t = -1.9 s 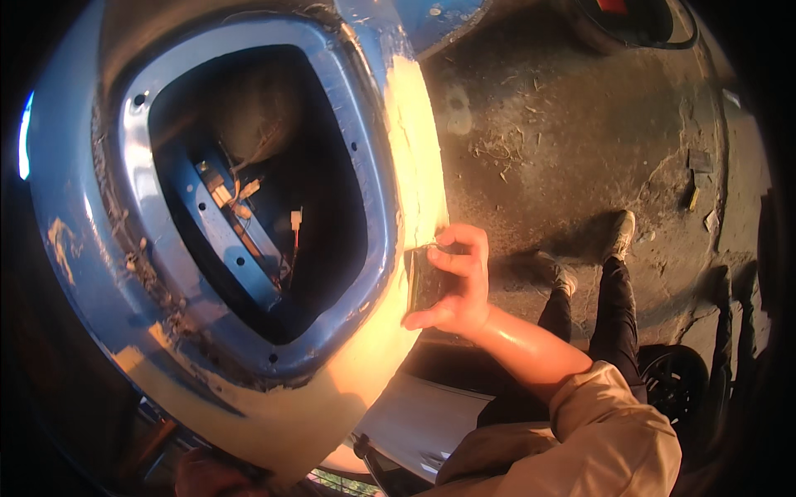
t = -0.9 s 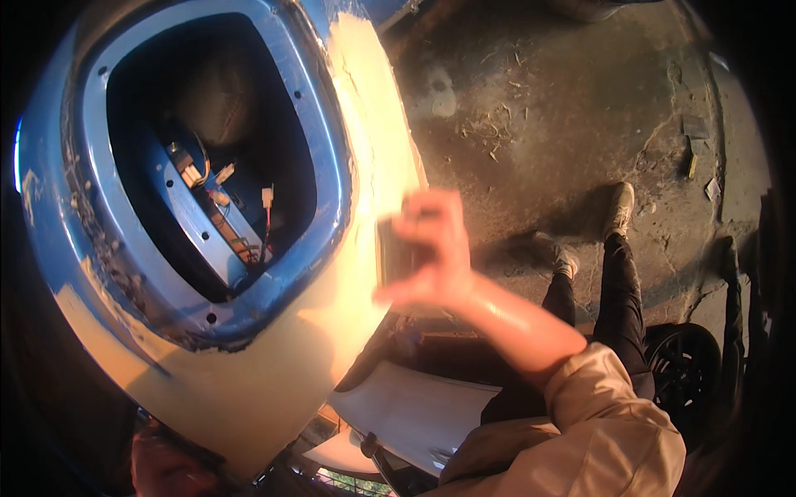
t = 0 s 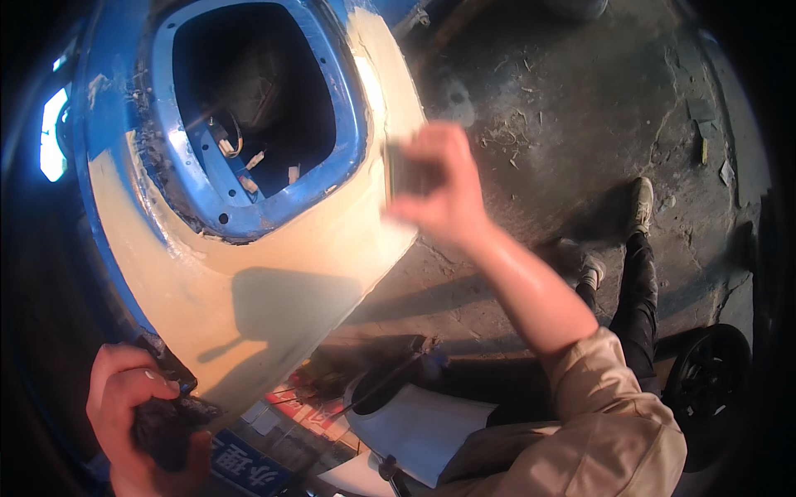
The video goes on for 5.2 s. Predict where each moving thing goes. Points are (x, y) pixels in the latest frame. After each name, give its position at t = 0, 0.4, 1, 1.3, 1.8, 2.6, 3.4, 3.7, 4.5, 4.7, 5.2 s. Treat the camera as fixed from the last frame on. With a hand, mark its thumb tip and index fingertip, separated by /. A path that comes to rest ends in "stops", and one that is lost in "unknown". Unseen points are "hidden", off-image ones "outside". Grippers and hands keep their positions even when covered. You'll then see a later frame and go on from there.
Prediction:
dark rectangular sanding block: (407, 174) (408, 208) (404, 130) (399, 139) (394, 202) (391, 245) (359, 294) (364, 176) (361, 187) (346, 293) (325, 315)
dark blue-gray rag: (168, 420) (173, 427) (192, 411) (207, 424) (221, 430) (217, 422) (215, 426) (214, 422) (215, 424) (215, 424) (227, 392)
left hand: (199, 434)/(158, 395) (201, 434)/(163, 395) (231, 438)/(203, 432) (225, 421)/(209, 421) (225, 412)/(212, 420) (220, 406)/(199, 413) (211, 393)/(192, 401) (213, 397)/(195, 406) (222, 402)/(206, 395) (220, 401)/(203, 402) (226, 381)/(203, 379)
right hand: (377, 205)/(404, 142) (381, 241)/(404, 168) (377, 171)/(405, 109) (382, 168)/(403, 114) (369, 234)/(393, 170) (366, 271)/(389, 197) (347, 328)/(350, 245) (338, 259)/(355, 166) (338, 268)/(355, 175) (337, 336)/(329, 251) (322, 353)/(314, 277)

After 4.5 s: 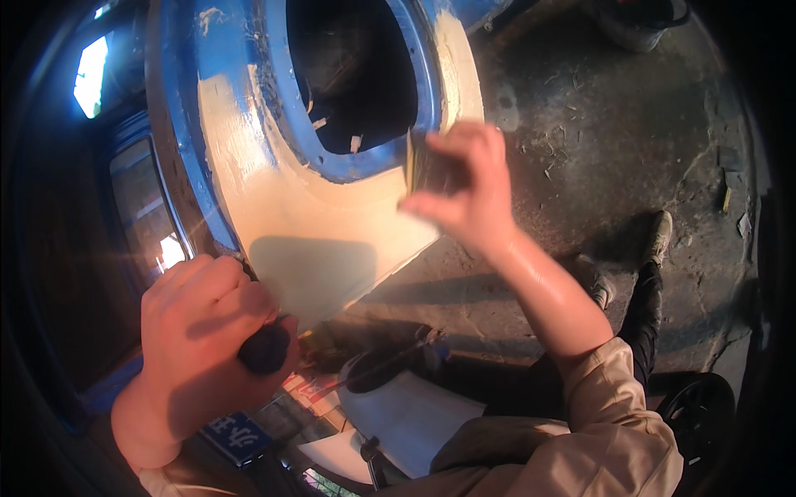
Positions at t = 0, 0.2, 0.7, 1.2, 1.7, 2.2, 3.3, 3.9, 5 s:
dark rectangular sanding block: (429, 164) (403, 249) (382, 265) (389, 162) (330, 282) (551, 166) (725, 298) (708, 297) hidden
dark blue-gray rag: (265, 347) (264, 347) (283, 318) (276, 215) (238, 162) (312, 295) hidden hidden hidden
left hand: (273, 328)/(267, 314) (271, 327)/(262, 321) (282, 308)/(264, 302) (272, 234)/(244, 211) (239, 174)/(206, 164) (316, 298)/(285, 274) (489, 199)/(482, 197) (572, 211)/(569, 190) (539, 234)/(522, 210)
right hand: (396, 229)/(426, 153) (384, 288)/(397, 210) (367, 302)/(383, 229) (356, 214)/(390, 133) (320, 325)/(318, 252) (532, 189)/(543, 149) (732, 286)/(730, 270) (722, 285)/(717, 272) (730, 264)/(721, 264)

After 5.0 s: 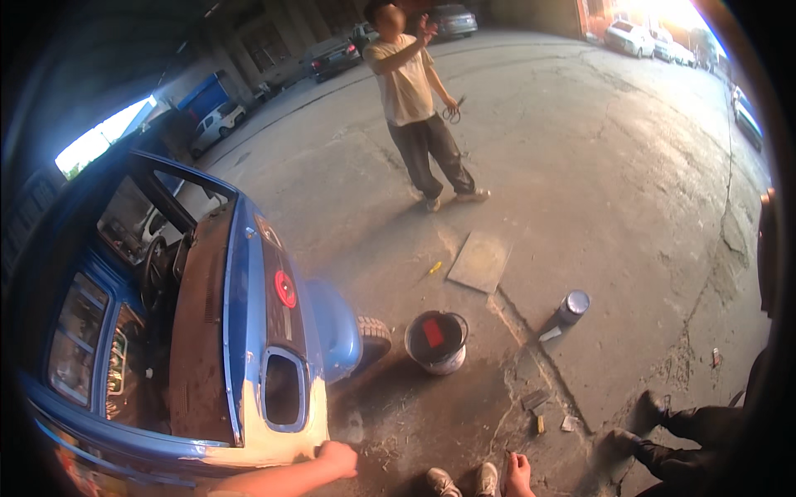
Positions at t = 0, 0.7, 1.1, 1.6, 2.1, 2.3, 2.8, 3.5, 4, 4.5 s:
dark rectangular sanding block: hidden (462, 355) (445, 346) (448, 356) (463, 371) (453, 347) (449, 351) (469, 352) (504, 360) (515, 417)
dark blue-gray rag: hidden (407, 403) (426, 367) (434, 360) (441, 355) (443, 353) (436, 340) hidden hidden (214, 461)
left hand: (351, 474)/(343, 465) (403, 385)/(412, 387) (423, 352)/(425, 357) (439, 348)/(434, 353) (441, 372)/(438, 373) (447, 352)/(442, 356) (437, 339)/(432, 344) (436, 357)/(437, 361) (380, 392)/(370, 381) (208, 473)/(213, 455)
right hand: (512, 452)/(508, 457) (493, 327)/(465, 332) (458, 320)/(442, 333) (450, 333)/(454, 352) (458, 353)/(461, 365) (451, 330)/(454, 345) (442, 330)/(448, 347) (474, 328)/(461, 341) (508, 337)/(493, 348) (520, 399)/(505, 410)

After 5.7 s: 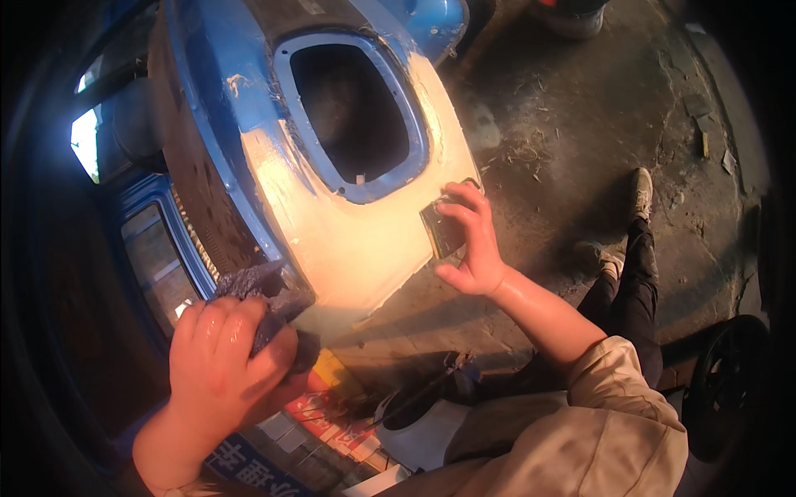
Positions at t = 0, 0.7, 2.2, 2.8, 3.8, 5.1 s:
dark rectangular sanding block: (448, 224) (439, 225) (454, 224) (446, 168) (443, 217) (438, 163)
left hand: (291, 369)/(280, 341) (282, 373)/(282, 345) (282, 355)/(284, 327) (291, 347)/(289, 318) (296, 350)/(286, 318) (288, 343)/(287, 319)
right hand: (433, 258)/(443, 205) (434, 233)/(436, 206) (446, 227)/(448, 208) (445, 188)/(447, 170) (435, 213)/(438, 198) (435, 177)/(434, 163)

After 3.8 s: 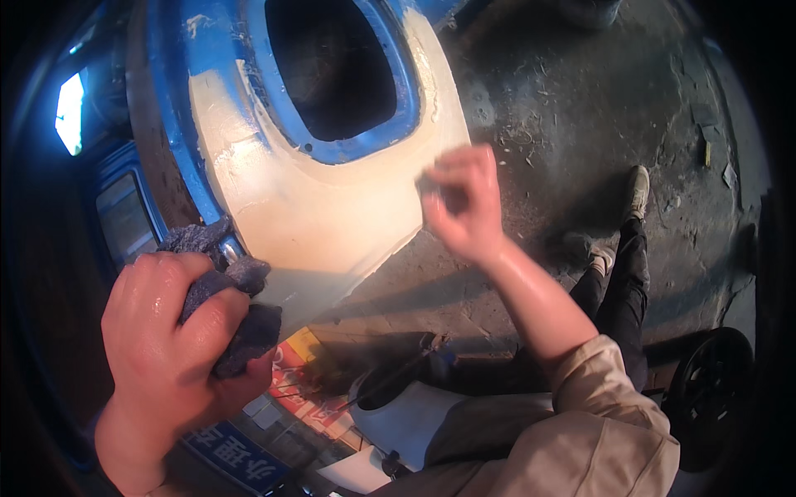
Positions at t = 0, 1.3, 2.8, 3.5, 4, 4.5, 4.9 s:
dark rectangular sanding block: (437, 190) (435, 128) (440, 145) (439, 200) (443, 136) (448, 122) (442, 131)
dark blue-gray rag: (230, 298) (231, 295) (248, 310) (242, 314) (244, 308) (248, 294) (247, 298)
left hand: (249, 342)/(232, 305) (238, 334)/(232, 307) (261, 364)/(253, 335) (266, 367)/(253, 337) (274, 360)/(254, 333) (260, 358)/(251, 330) (249, 353)/(249, 326)
right hand: (427, 184)/(432, 167) (430, 143)/(430, 127) (438, 159)/(435, 144) (436, 185)/(434, 178) (438, 148)/(437, 137) stops

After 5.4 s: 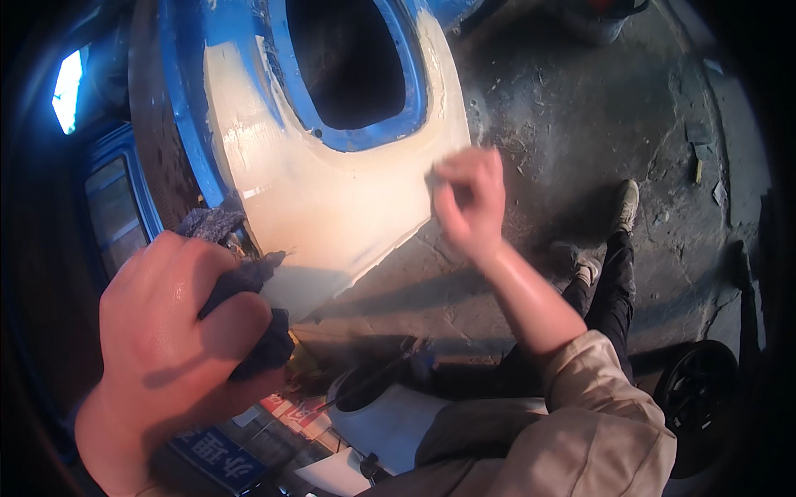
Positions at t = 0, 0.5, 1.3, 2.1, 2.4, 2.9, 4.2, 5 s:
dark rectangular sanding block: (443, 184) (454, 187) (447, 196) (453, 194) (445, 179) (446, 201) (565, 208) (694, 232)
dark blue-gray rag: (240, 290) (252, 264) (238, 286) (246, 270) (243, 286) (246, 269) (323, 291) hidden
left hand: (251, 328)/(256, 292) (261, 326)/(259, 287) (248, 336)/(245, 302) (252, 326)/(250, 292) (242, 333)/(243, 305) (247, 328)/(248, 295) (308, 295)/(306, 271) (496, 211)/(497, 185)
right hand: (452, 168)/(451, 158) (452, 174)/(451, 162) (450, 180)/(448, 172) (449, 179)/(448, 170) (442, 167)/(441, 156) (443, 187)/(443, 177) (570, 210)/(564, 192) (704, 231)/(696, 222)

